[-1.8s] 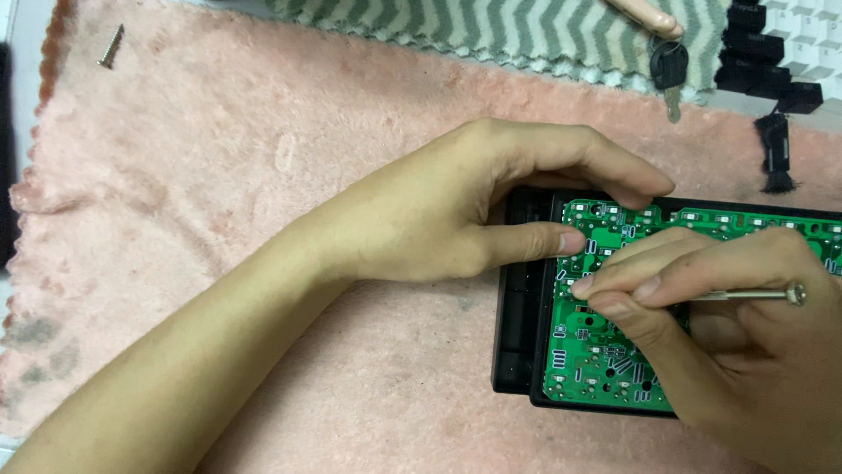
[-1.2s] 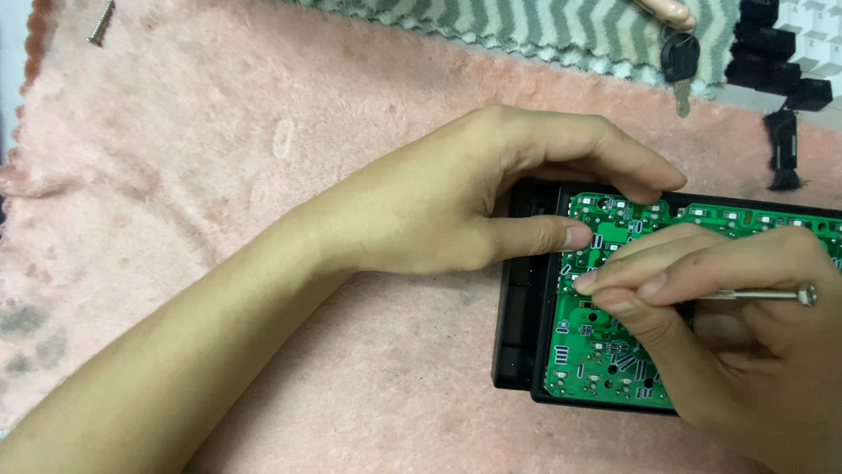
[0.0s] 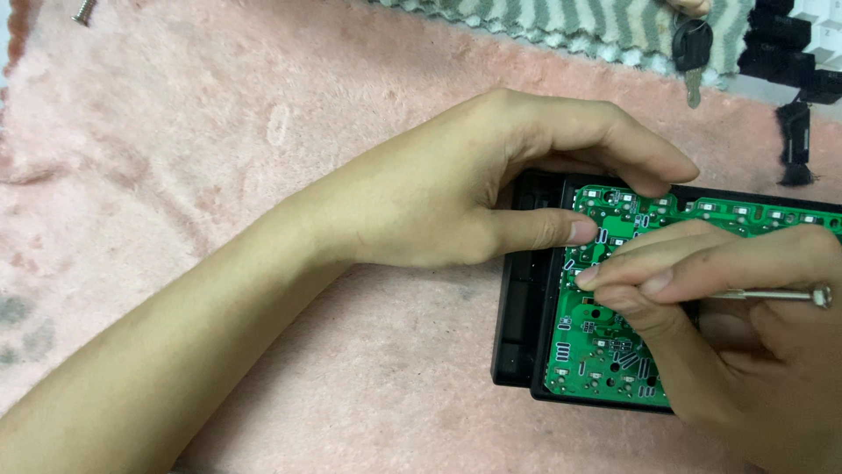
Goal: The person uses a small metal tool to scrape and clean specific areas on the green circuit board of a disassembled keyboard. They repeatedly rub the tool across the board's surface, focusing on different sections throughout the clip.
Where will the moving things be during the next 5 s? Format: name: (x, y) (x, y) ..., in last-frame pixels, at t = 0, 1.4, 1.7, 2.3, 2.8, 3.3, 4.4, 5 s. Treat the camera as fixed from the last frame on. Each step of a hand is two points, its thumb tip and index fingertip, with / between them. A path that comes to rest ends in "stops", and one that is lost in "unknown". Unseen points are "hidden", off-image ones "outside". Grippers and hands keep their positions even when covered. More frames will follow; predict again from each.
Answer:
small silver precision screwdriver: (710, 294) (709, 292) (711, 292) (711, 291) (708, 291) (710, 292) hidden (621, 371)
left hand: (593, 247)/(678, 181) (594, 245)/(683, 179) (595, 246)/(682, 179) (590, 244)/(683, 178) (590, 244)/(681, 177) (592, 245)/(682, 179) (629, 230)/(700, 168) (630, 226)/(699, 167)
right hand: (619, 283)/(670, 292) (624, 285)/(679, 278) (621, 282)/(664, 283) (626, 283)/(661, 283) (626, 288)/(675, 277) (626, 288)/(670, 280) (627, 376)/(631, 327) (606, 334)/(582, 323)

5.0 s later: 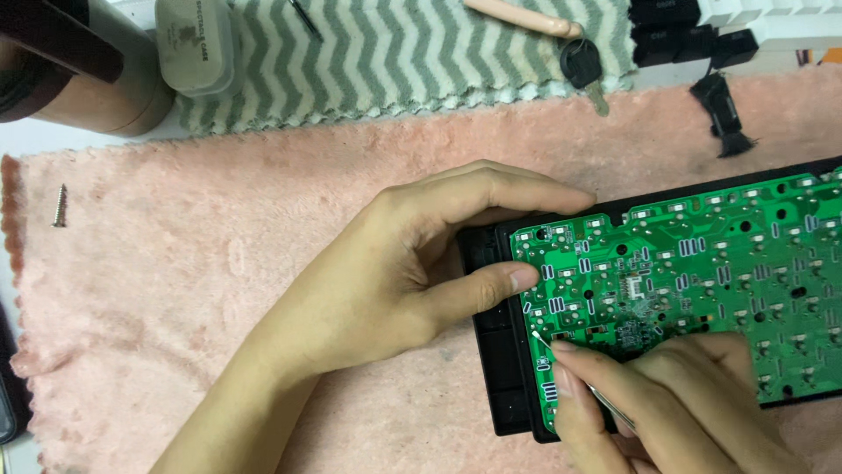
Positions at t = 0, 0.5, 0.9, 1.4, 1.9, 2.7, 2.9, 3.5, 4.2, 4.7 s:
left hand: (540, 282)/(586, 209) (539, 279)/(582, 211) (539, 283)/(579, 211) (539, 289)/(581, 210) (537, 288)/(579, 206) (535, 284)/(585, 208) (538, 285)/(587, 208) (537, 286)/(583, 208) (525, 290)/(569, 219) (519, 286)/(567, 219)
right hand: (581, 363)/(553, 359) (583, 354)/(551, 365) (580, 358)/(551, 363) (564, 351)/(546, 356) (572, 353)/(548, 361) (568, 350)/(548, 354) (568, 347)/(549, 350) (580, 359)/(553, 366) (571, 368)/(552, 361) (585, 370)/(566, 359)

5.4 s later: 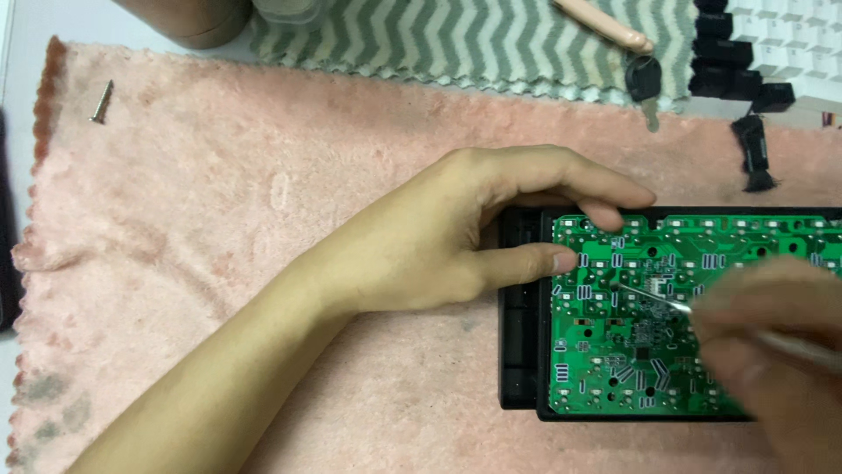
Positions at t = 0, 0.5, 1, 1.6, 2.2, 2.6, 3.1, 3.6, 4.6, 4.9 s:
small silver precision screwdriver: (737, 328) (655, 268) (647, 282) (638, 281) (648, 274) (644, 269) (641, 285) (649, 274) (647, 287) (648, 285)
left hand: (580, 268)/(642, 206) (584, 268)/(645, 205) (613, 244)/(651, 212) (585, 264)/(643, 218) (581, 263)/(642, 221) (583, 262)/(642, 218) (585, 263)/(646, 214) (589, 257)/(643, 218) stops
right hand: (713, 350)/(696, 319) (622, 288)/(652, 266) (600, 305)/(640, 270) (564, 303)/(610, 278) (584, 292)/(628, 271) (576, 292)/(622, 265) (571, 297)/(595, 288) (578, 296)/(612, 274) (573, 304)/(611, 286) (579, 303)/(611, 286)

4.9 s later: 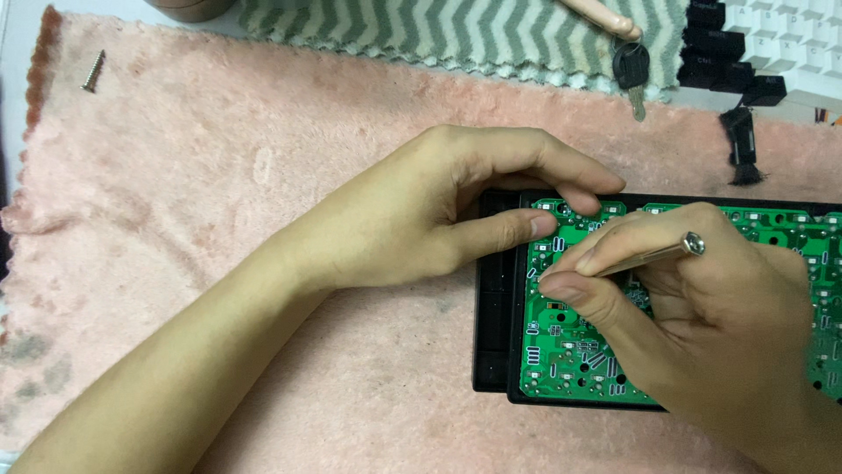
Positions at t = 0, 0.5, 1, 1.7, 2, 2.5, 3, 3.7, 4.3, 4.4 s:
small silver precision screwdriver: (621, 265) (623, 269) (626, 273) (630, 267) (702, 214) outside outside (605, 328) (570, 343) (588, 355)
small black double-ended brush: (741, 145) (741, 145) (741, 145) (741, 145) (741, 145) (741, 145) (784, 119) (574, 287) (546, 304) (549, 302)
right hand: (553, 282)/(585, 265) (546, 286)/(584, 271) (544, 281)/(578, 278) (553, 276)/(586, 274) (631, 239)/(639, 222) (780, 138)/(784, 121) (794, 169)/(778, 81) (563, 297)/(562, 285) (537, 306)/(529, 292) (539, 309)/(539, 297)

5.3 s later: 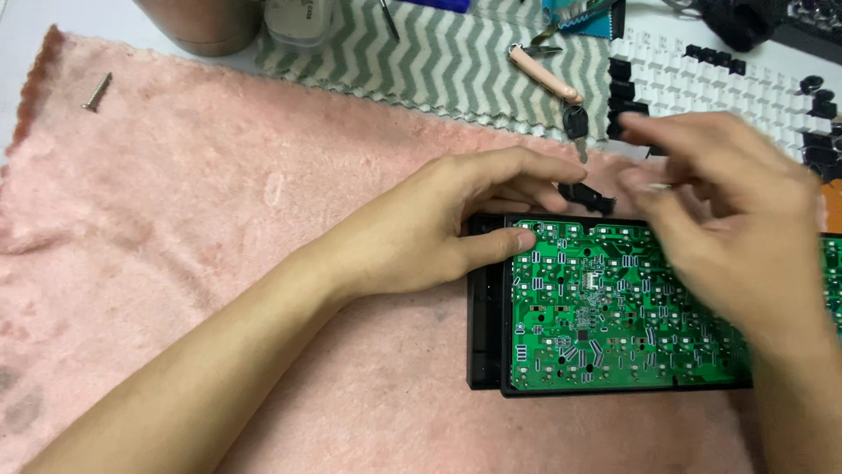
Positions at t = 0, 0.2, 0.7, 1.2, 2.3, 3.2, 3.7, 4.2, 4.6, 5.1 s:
small silver precision screwdriver: (658, 187) (677, 222) (771, 391) hidden (674, 303) (616, 290) (616, 296) (618, 301) (614, 304) (607, 300)
left hand: (534, 247)/(580, 180) (537, 244)/(582, 196) (602, 177)/(643, 193) (628, 230)/(597, 363) (539, 298)/(578, 230) (536, 277)/(573, 233) (536, 269)/(571, 229) (534, 270)/(570, 228) (534, 270)/(574, 228) (687, 292)/(661, 223)
right hand: (639, 175)/(625, 131) (790, 181)/(704, 225) outside/(635, 419) unknown

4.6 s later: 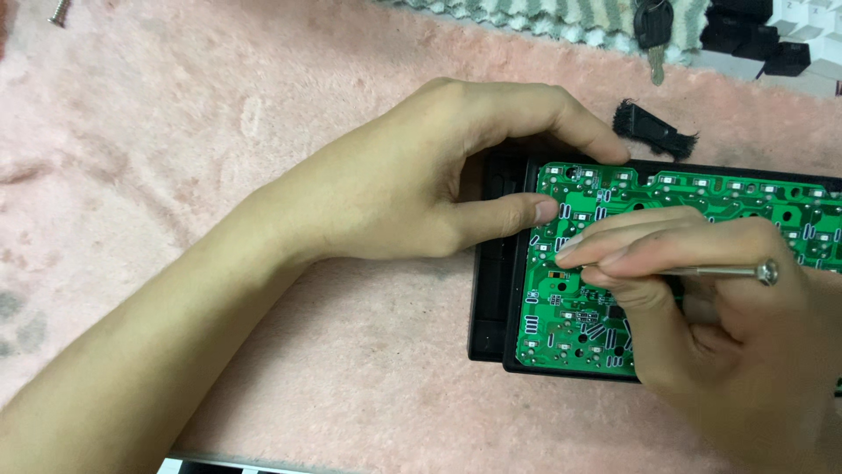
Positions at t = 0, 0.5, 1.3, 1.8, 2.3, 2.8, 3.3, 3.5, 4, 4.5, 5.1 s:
small silver precision screwdriver: (668, 270) (664, 263) hidden hidden hidden hidden hidden hidden hidden (611, 275) hidden
left hand: (557, 218)/(621, 161) (793, 270)/(766, 156) (763, 307)/(839, 203) (768, 273)/(821, 144) (785, 265)/(780, 152) (775, 250)/(750, 174) (803, 264)/(749, 180) (792, 269)/(744, 187) (783, 301)/(828, 195) (762, 316)/(829, 180) (756, 326)/outside
right hand: (612, 263)/(633, 263) (620, 252)/(608, 257) (646, 255)/(620, 249) (632, 250)/(613, 264) (610, 251)/(593, 266) (612, 252)/(594, 271) (615, 250)/(591, 260) (615, 250)/(591, 264) (609, 251)/(598, 266) (640, 253)/(692, 252) (644, 249)/(653, 251)

